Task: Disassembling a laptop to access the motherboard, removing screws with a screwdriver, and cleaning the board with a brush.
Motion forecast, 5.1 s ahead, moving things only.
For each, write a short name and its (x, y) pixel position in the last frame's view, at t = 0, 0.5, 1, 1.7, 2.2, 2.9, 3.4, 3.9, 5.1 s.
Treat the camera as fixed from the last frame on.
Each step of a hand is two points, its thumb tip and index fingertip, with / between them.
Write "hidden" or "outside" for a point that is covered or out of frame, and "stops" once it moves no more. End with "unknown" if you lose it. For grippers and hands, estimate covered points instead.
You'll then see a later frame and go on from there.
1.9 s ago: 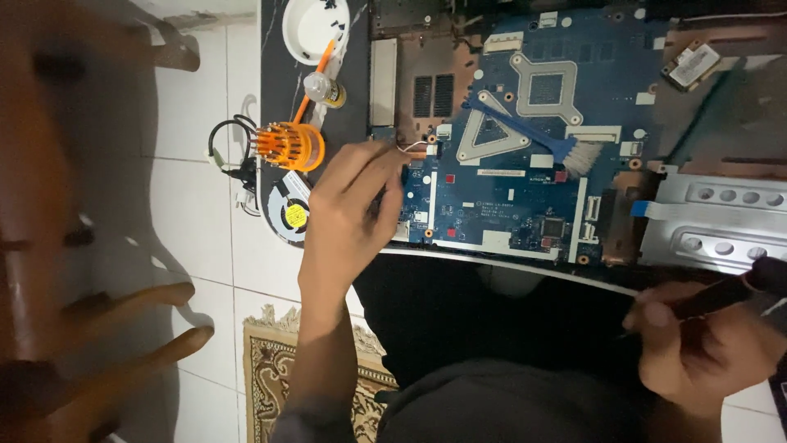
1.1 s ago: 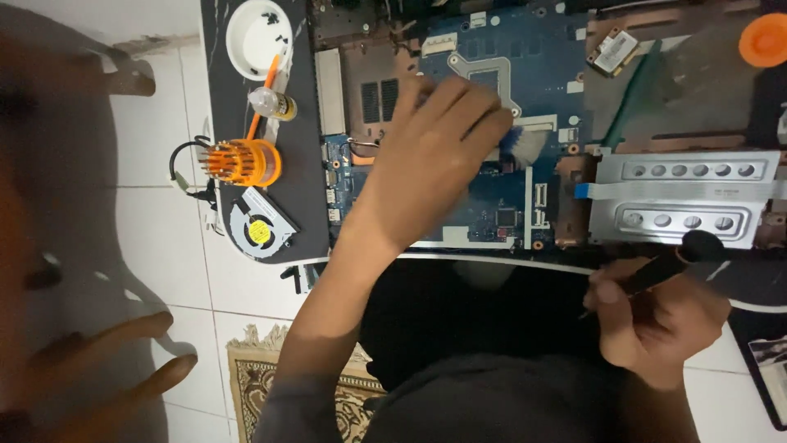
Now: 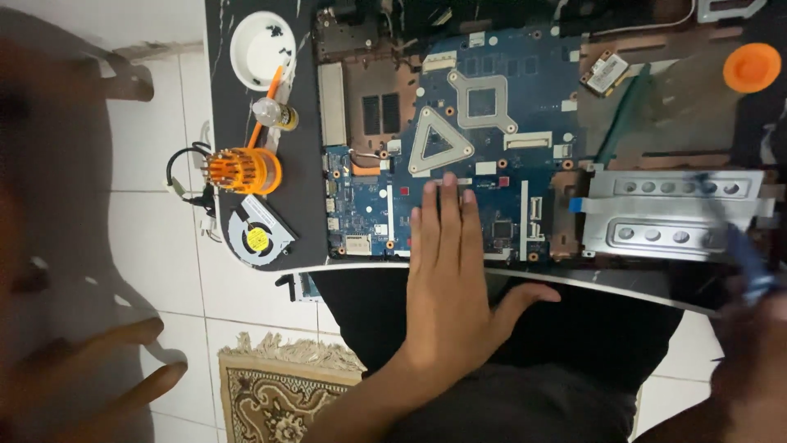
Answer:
blue brush with white bristles: (738, 244) (525, 325) (561, 202) (617, 12) (599, 106) (599, 37) (589, 44) (580, 52) (548, 36)
black and orange screwdriver: hidden (628, 321) (622, 216) outside (625, 70) (686, 23) (611, 129) (661, 32) (615, 34)
left hand: (558, 290)/(466, 196) (499, 335)/(498, 337) (503, 282)/(482, 229) (532, 194)/(473, 97) (530, 187)/(472, 89) (528, 186)/(468, 90) (529, 187)/(474, 92) (530, 188)/(474, 97) (525, 194)/(466, 94)
right hand: (762, 312)/(737, 291) (549, 348)/(559, 300) (589, 239)/(583, 201) (636, 15)/outside (620, 112)/(600, 61) (630, 47)/(645, 27) (639, 147)/(618, 143) (615, 49)/(637, 55) (604, 44)/(614, 57)

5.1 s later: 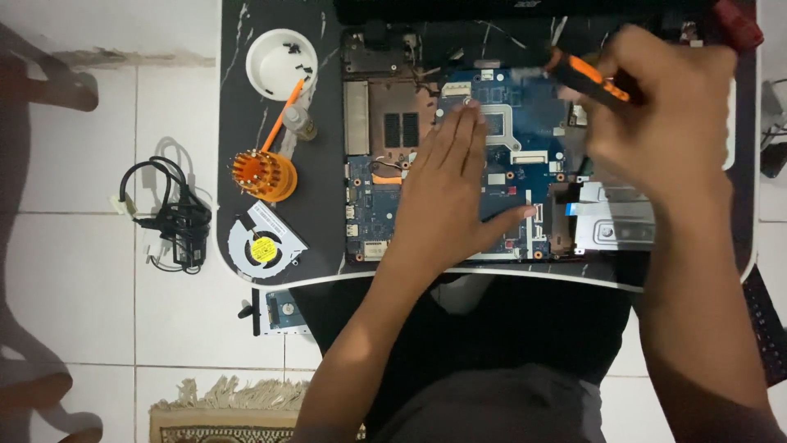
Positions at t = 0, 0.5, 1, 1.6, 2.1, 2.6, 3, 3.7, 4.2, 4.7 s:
blue brush with white bristles: (551, 78) (557, 105) (563, 133) hidden hidden hidden (517, 239) (543, 248) (562, 255) (562, 184)
black and orange screwdriver: (599, 81) (555, 128) (590, 107) (532, 114) (574, 38) (521, 138) (548, 240) (555, 148) (607, 291) (622, 182)
left hand: (531, 206)/(480, 119) (531, 204)/(478, 123) (530, 202)/(489, 121) (530, 203)/(474, 113) (534, 203)/(457, 100) (505, 239)/(464, 138) (503, 274)/(469, 171) (503, 267)/(477, 173) (506, 258)/(475, 165) (509, 261)/(478, 168)
right hand: (588, 89)/(601, 98) (582, 141)/(569, 130) (574, 122)/(598, 122) (557, 126)/(547, 115) (538, 52)/(572, 65) (550, 159)/(536, 144) (576, 257)/(559, 244) (588, 161)/(578, 153) (613, 295)/(591, 271) (596, 185)/(607, 180)

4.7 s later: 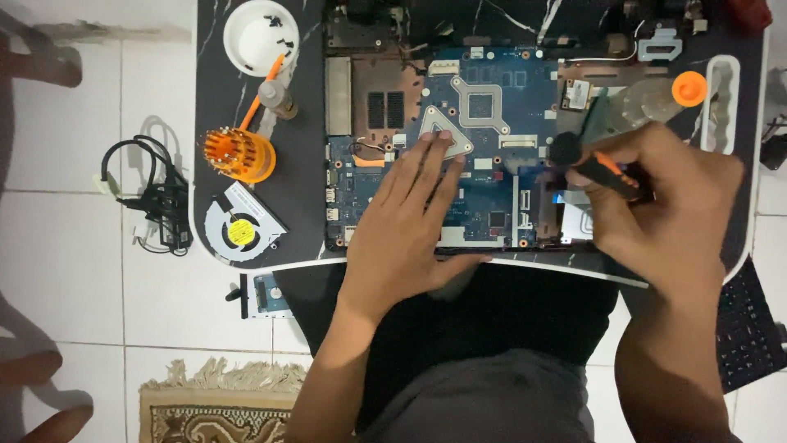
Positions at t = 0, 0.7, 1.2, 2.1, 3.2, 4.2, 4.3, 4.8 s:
blue brush with white bristles: (550, 174) (603, 189) (588, 242) (609, 232) (542, 265) (549, 245) (545, 261) (576, 240)
black and orange screwdriver: (611, 172) (702, 184) (666, 259) (694, 281) (613, 272) (619, 255) (603, 268) (651, 261)
left hand: (493, 251)/(462, 156) (548, 283)/(509, 159) (564, 284)/(533, 175) (571, 283)/(534, 170) (492, 257)/(439, 173) (486, 258)/(443, 175) stops
right hand: (584, 175)/(595, 170) (626, 169)/(689, 181) (614, 237)/(633, 231) (616, 228)/(650, 247) (549, 267)/(570, 275) (554, 244)/(574, 255) (540, 251)/(554, 261) (607, 241)/(617, 236)

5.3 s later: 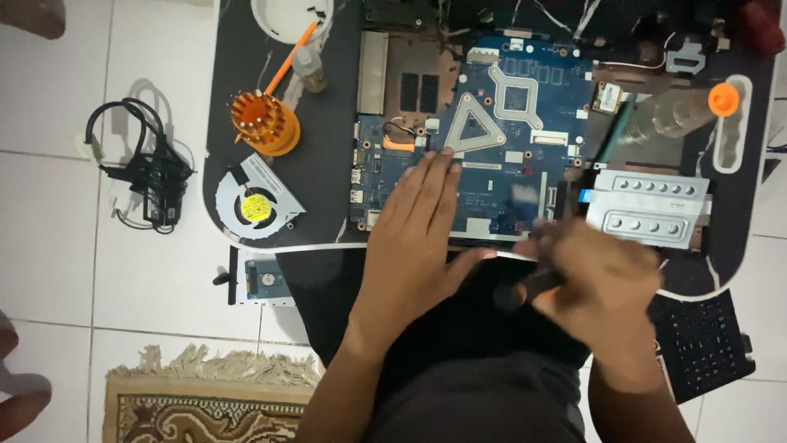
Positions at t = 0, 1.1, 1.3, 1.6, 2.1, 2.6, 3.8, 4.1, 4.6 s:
blue brush with white bristles: (531, 219) (528, 143) (510, 147) (467, 249) (460, 182) (458, 215) (454, 189) hidden hidden
black and orange screwdriver: (541, 287) (588, 176) (528, 193) (509, 291) (487, 224) (521, 235) (477, 159) (467, 185) (459, 171)
left hand: (498, 248)/(461, 164) (446, 240)/(421, 186) (445, 243)/(415, 185) (429, 244)/(412, 184) (425, 243)/(392, 187) (431, 244)/(383, 177) (435, 224)/(396, 158) (437, 225)/(389, 157) (433, 226)/(370, 151)
right hand: (522, 272)/(534, 243) (557, 160)/(569, 164) (523, 174)/(526, 171) (474, 265)/(490, 260) (470, 202)/(482, 192) (491, 233)/(499, 213) (475, 164)/(499, 166) (486, 184)/(482, 172) (465, 175)/(453, 161)

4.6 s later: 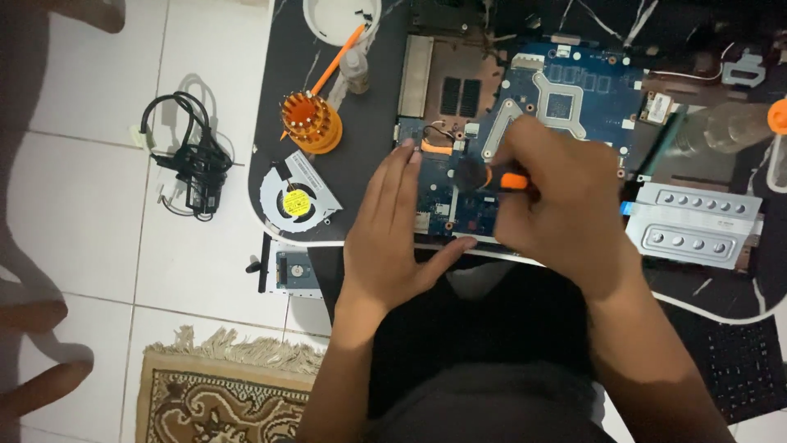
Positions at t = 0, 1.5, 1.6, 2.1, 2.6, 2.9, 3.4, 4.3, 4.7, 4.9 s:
blue brush with white bristles: hidden hidden hidden (466, 232) hidden hidden hidden (527, 204) hidden hidden
black and orange screwdriver: (507, 181) (471, 196) (478, 195) (491, 201) (441, 180) (432, 224) (480, 232) (492, 277) (489, 252) (494, 258)
left hand: (474, 234)/(418, 156) (463, 241)/(391, 149) (463, 239)/(391, 149) (469, 248)/(389, 153) (454, 241)/(375, 148) (446, 239)/(395, 149) (475, 252)/(384, 144) (482, 238)/(462, 147) (481, 202)/(479, 128) (459, 164)/(477, 117)
right hand: (512, 185)/(503, 171) (465, 193)/(471, 176) (467, 199)/(465, 189) (493, 209)/(480, 195) (440, 190)/(441, 178) (434, 221)/(434, 193) (485, 238)/(501, 209) (505, 248)/(508, 240) (509, 226)/(497, 202) (508, 225)/(493, 208)

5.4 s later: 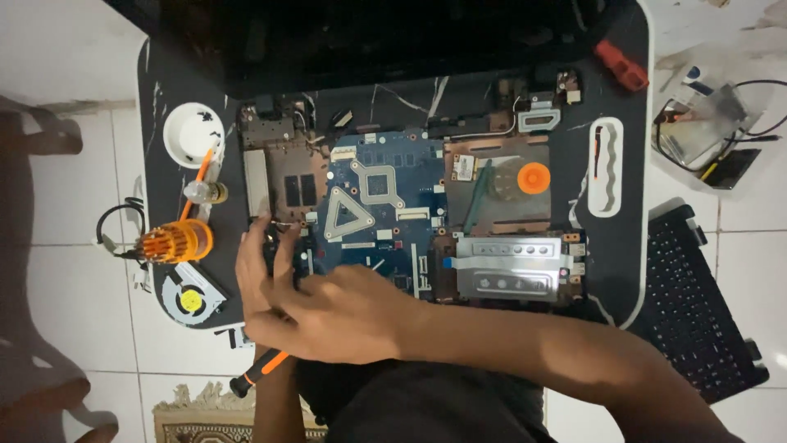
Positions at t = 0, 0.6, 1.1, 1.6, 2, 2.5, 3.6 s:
blue brush with white bristles: hidden hidden (309, 286) (301, 308) hidden hidden hidden
black and orange screwdriver: (269, 364) (270, 362) (278, 365) (309, 333) (327, 263) (308, 287) (422, 175)
left hand: (301, 260)/(298, 223) (309, 260)/(304, 229) (294, 242)/(271, 216) (341, 269)/(350, 254) (357, 220)/(368, 214) (336, 265)/(320, 214) (295, 259)/(259, 223)
right hand: (275, 315)/(268, 316) (286, 311)/(274, 318) (292, 309)/(283, 311) (313, 283)/(312, 268) (365, 231)/(359, 223) (343, 271)/(342, 261) (447, 185)/(410, 147)

